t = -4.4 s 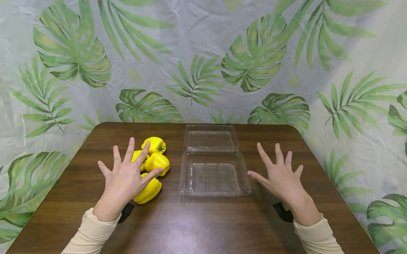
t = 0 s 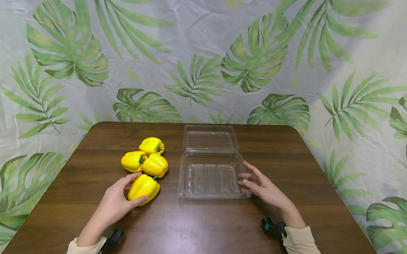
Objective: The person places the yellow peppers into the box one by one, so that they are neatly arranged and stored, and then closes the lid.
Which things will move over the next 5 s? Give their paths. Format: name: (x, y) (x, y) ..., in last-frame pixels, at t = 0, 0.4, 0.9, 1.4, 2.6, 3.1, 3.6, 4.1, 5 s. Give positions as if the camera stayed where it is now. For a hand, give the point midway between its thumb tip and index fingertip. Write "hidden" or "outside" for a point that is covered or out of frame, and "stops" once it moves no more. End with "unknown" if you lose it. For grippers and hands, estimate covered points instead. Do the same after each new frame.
yellow bell pepper: (144, 190) (142, 190) (140, 187) (138, 176) (171, 159) (188, 157) (205, 158) (220, 163) (226, 166)
left hand: (149, 185) (147, 185) (143, 180) (141, 169) (176, 155) (194, 155) (211, 156) (226, 160) (232, 164)

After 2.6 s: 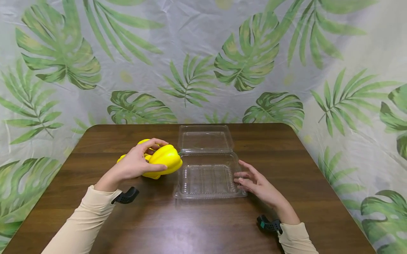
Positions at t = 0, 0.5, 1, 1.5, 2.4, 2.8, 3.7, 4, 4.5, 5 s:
yellow bell pepper: (165, 159) (182, 158) (200, 158) (215, 162) (221, 166) (220, 166) stops
left hand: (171, 156) (189, 155) (206, 156) (221, 159) (227, 164) (226, 164) (225, 165) (224, 165) stops

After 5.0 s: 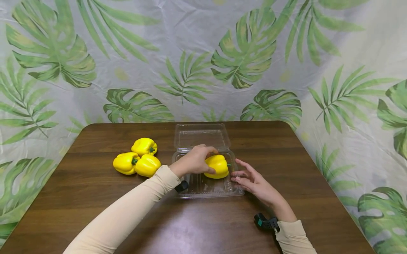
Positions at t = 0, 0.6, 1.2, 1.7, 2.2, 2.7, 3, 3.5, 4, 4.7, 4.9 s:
left hand: (219, 162) (213, 157) (199, 151) (185, 150) (163, 149) (147, 150) (140, 152) (134, 161) stops

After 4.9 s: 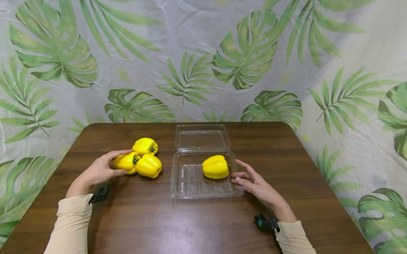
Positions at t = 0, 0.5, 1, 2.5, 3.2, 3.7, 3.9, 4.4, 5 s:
yellow bell pepper: (127, 163) (127, 163) (126, 163) (124, 166) (120, 166) (117, 164) (118, 162) (123, 159) (125, 156)
left hand: (135, 161) (134, 161) (131, 158) (128, 162) (124, 162) (120, 160) (121, 158) (128, 155) (129, 152)

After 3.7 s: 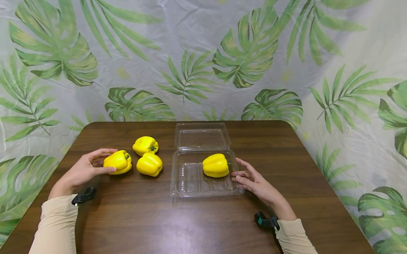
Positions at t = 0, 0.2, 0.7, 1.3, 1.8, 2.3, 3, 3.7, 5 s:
yellow bell pepper: (118, 162) (118, 160) (124, 157) (125, 154) (132, 149) (147, 149) (163, 151) (176, 154) (187, 161)
left hand: (121, 159) (121, 157) (128, 154) (129, 150) (137, 147) (152, 147) (167, 150) (180, 152) (194, 161)

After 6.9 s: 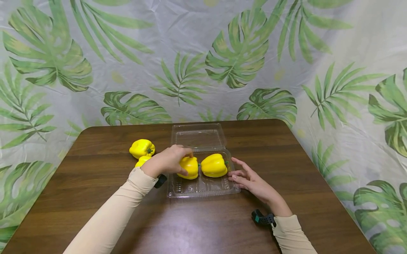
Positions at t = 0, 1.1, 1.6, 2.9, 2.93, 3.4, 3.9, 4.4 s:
left hand: (194, 166) (193, 164) (191, 160) (157, 155) (156, 155) (155, 160) (154, 162) (154, 164)

